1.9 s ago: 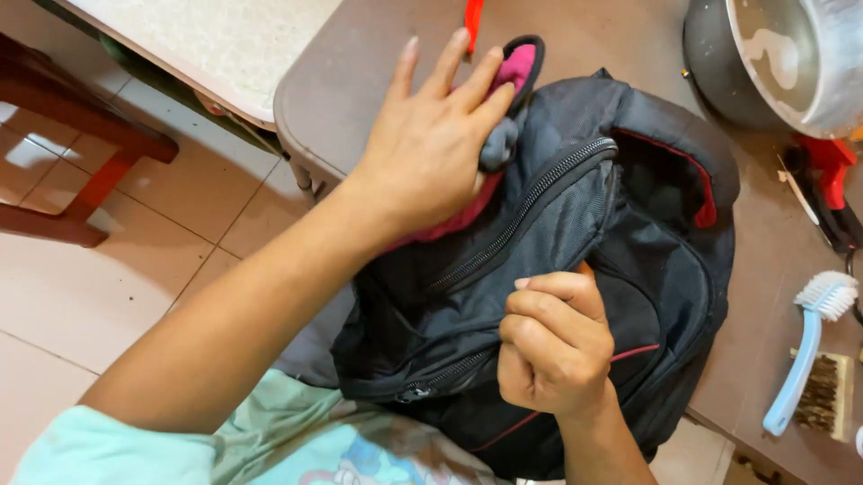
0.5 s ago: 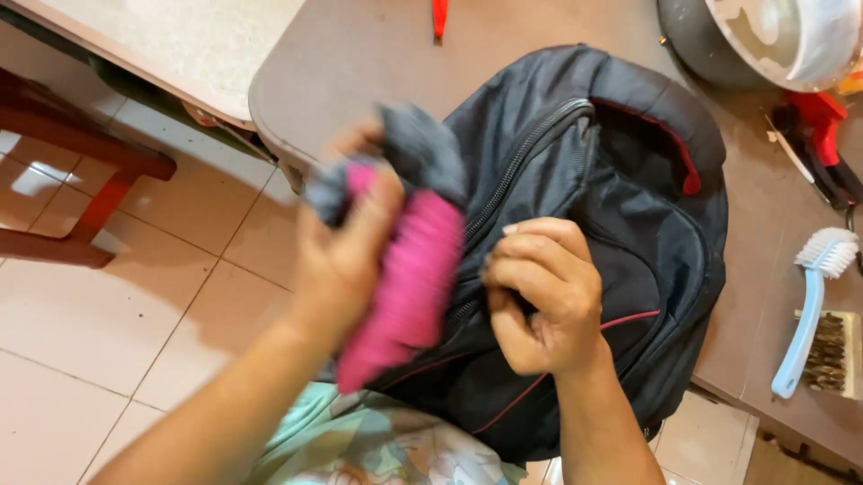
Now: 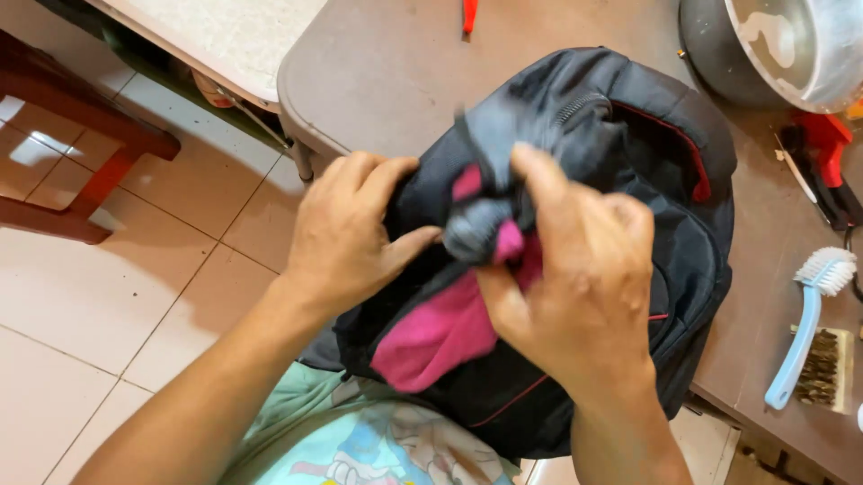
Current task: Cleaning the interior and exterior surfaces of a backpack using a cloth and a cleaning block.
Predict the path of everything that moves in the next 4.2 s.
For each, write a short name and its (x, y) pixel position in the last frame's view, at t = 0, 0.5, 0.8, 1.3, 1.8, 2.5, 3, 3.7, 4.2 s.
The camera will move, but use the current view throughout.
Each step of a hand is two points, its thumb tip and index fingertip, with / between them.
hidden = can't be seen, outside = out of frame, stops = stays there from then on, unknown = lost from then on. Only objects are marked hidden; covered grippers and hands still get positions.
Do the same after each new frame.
black backpack with red piping: (539, 256) (524, 248) (536, 258) (534, 265) (530, 259) (530, 247) (539, 246) (540, 249) (553, 238)
pink and gray cloth: (472, 256) (515, 316) (426, 192) (482, 220) (540, 205) (456, 251) (546, 181) (453, 222) (463, 220)
left hand: (442, 236)/(410, 162) (398, 171)/(398, 161) (386, 165)/(402, 170) (393, 153)/(386, 191) (397, 153)/(397, 171) (396, 140)/(390, 159) (427, 217)/(416, 177) (385, 190)/(402, 185) (381, 185)/(392, 186)
right hand: (489, 252)/(504, 163) (537, 322)/(544, 317) (452, 213)/(426, 161) (491, 225)/(459, 229) (531, 189)/(516, 180) (411, 284)/(412, 282) (576, 153)/(548, 114) (412, 244)/(414, 250) (405, 240)/(413, 248)

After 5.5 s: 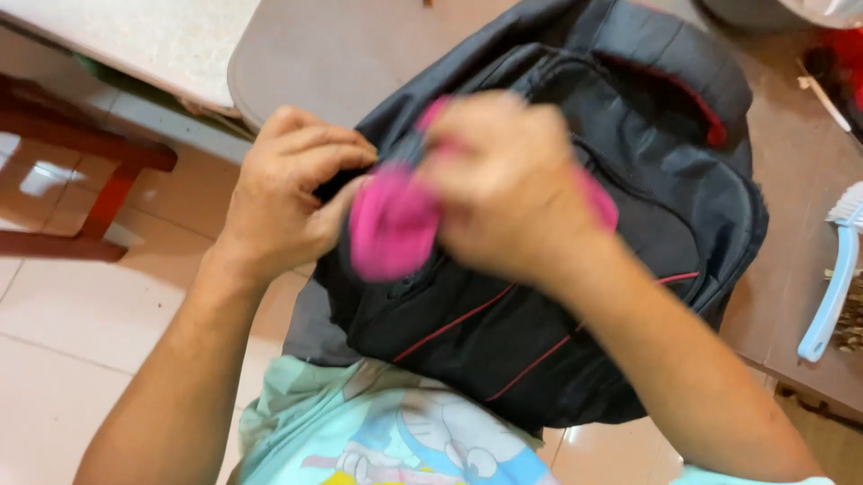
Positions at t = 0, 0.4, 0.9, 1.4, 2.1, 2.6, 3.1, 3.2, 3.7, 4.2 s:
black backpack with red piping: (542, 216) (539, 214) (539, 220) (549, 226) (561, 230) (560, 237) (566, 235) (562, 234) (570, 236) (570, 244)
pink and gray cloth: (438, 195) (481, 198) (512, 73) (546, 39) (455, 134) (531, 45) (489, 98) (447, 175) (480, 141) (510, 68)
left hand: (379, 176)/(374, 166) (368, 171)/(370, 163) (373, 179)/(369, 168) (376, 177)/(370, 165) (458, 273)/(440, 197) (447, 279)/(413, 167) (437, 316)/(423, 185) (432, 314)/(401, 176) (432, 314)/(406, 173) (431, 314)/(423, 188)
right hand: (440, 176)/(445, 180) (452, 184)/(438, 179) (514, 113)/(503, 102) (578, 55)/(569, 44) (452, 152)/(418, 149) (515, 80)/(514, 67) (471, 130)/(462, 111) (418, 206)/(393, 183) (465, 161)/(447, 143) (530, 88)/(523, 76)

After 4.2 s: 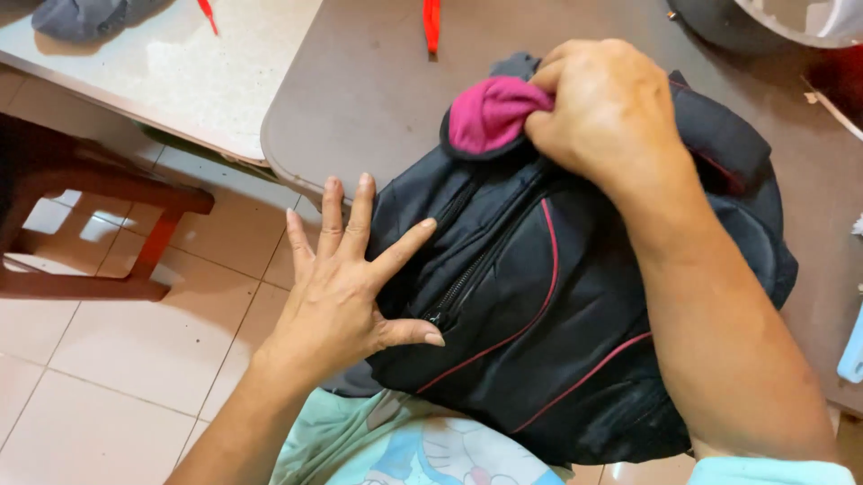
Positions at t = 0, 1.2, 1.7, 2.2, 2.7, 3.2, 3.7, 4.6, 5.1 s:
black backpack with red piping: (573, 267) (564, 253) (567, 251) (558, 259) (554, 250) (556, 246) (570, 240) (572, 243) (575, 254)
pink and gray cloth: (506, 108) (486, 249) (412, 284) (685, 54) (507, 107) (489, 136) (734, 64) (664, 175) (622, 206)
left hand: (443, 339)/(431, 221) (399, 158)/(395, 164) (395, 150)/(395, 157) (430, 141)/(420, 123) (459, 103)/(424, 115) (437, 121)/(435, 106) (498, 87)/(480, 77) (486, 183)/(519, 195) (477, 184)/(503, 193)
right hand: (525, 124)/(519, 114) (521, 295)/(497, 288) (430, 327)/(430, 306) (733, 60)/(753, 67) (524, 169)/(549, 152) (485, 224)/(505, 212) (637, 90)/(641, 79) (720, 206)/(686, 184) (627, 223)/(592, 184)

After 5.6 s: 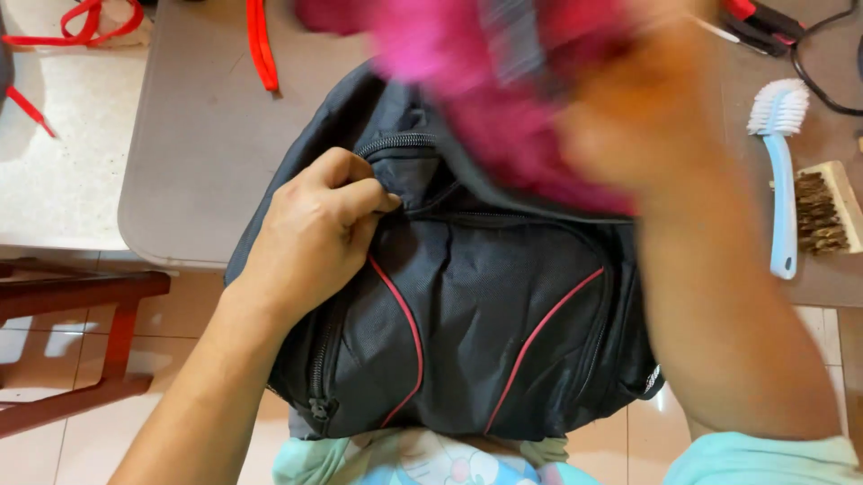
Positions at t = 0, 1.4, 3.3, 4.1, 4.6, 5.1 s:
black backpack with red piping: (456, 249) (468, 235) (461, 229) (461, 242) (434, 242) (430, 234)
pink and gray cloth: (492, 88) (694, 162) stops
wooden block scrub brush: (825, 209) (850, 205) hidden hidden (424, 126) (425, 173)
left hand: (359, 206)/(392, 203) (416, 267)/(399, 194) (425, 255)/(404, 195) (404, 240)/(397, 192) (371, 222)/(376, 204) (365, 228)/(366, 215)
right hand: (512, 87)/(542, 54) (844, 207)/(862, 200) unknown

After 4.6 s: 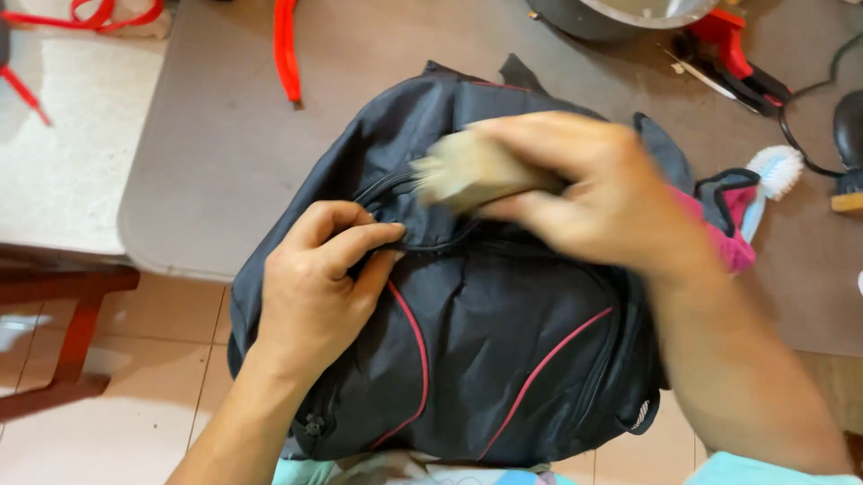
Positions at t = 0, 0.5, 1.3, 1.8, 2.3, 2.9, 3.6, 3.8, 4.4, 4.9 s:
black backpack with red piping: (452, 272) (447, 264) (469, 264) (468, 262) (460, 257) (461, 251) (466, 257) (463, 251) (467, 257) (458, 253)
wooden block scrub brush: (479, 171) (466, 212) (417, 156) (457, 182) (551, 194) (559, 192) (412, 175) (514, 185) (550, 163) (514, 156)
left hand: (388, 248)/(397, 232) (381, 254)/(384, 241) (370, 236)/(358, 213) (355, 234)/(355, 224) (345, 231)/(371, 199) (338, 226)/(367, 229) (338, 225)/(367, 230) (338, 222)/(363, 225) (334, 236)/(367, 230) (340, 229)/(354, 204)
right hand: (482, 216)/(463, 145) (479, 239)/(445, 181) (426, 199)/(409, 133) (471, 212)/(449, 154) (554, 229)/(537, 178) (571, 226)/(555, 178) (444, 207)/(423, 168) (544, 213)/(509, 182) (567, 196)/(547, 161) (521, 189)/(498, 150)

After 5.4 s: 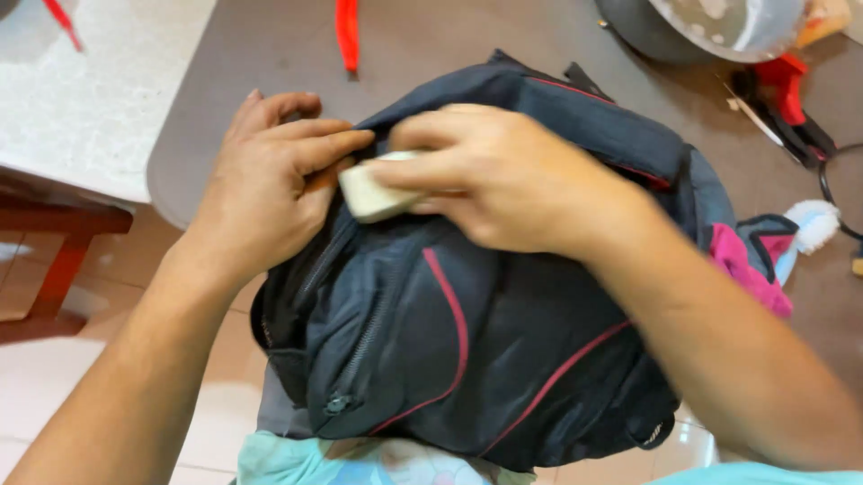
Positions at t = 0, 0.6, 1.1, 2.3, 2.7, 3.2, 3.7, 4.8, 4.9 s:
black backpack with red piping: (492, 263) (442, 266) (439, 276) (476, 259) (476, 257) (463, 261) stops
wooden block scrub brush: (391, 186) (462, 89) (439, 98) (278, 293) (268, 297) (347, 196) (406, 137) (357, 191) (404, 144)
left hand: (341, 158)/(372, 139) (329, 145)/(323, 124) (325, 127)/(341, 110) (402, 86)/(397, 84) stops
right hand: (432, 189)/(395, 164) (476, 121)/(447, 92) (467, 103)/(434, 75) (267, 355)/(250, 309) (253, 352)/(245, 315) (329, 236)/(318, 206) (365, 164)/(362, 124) (337, 208)/(350, 196) (365, 168)/(361, 147)

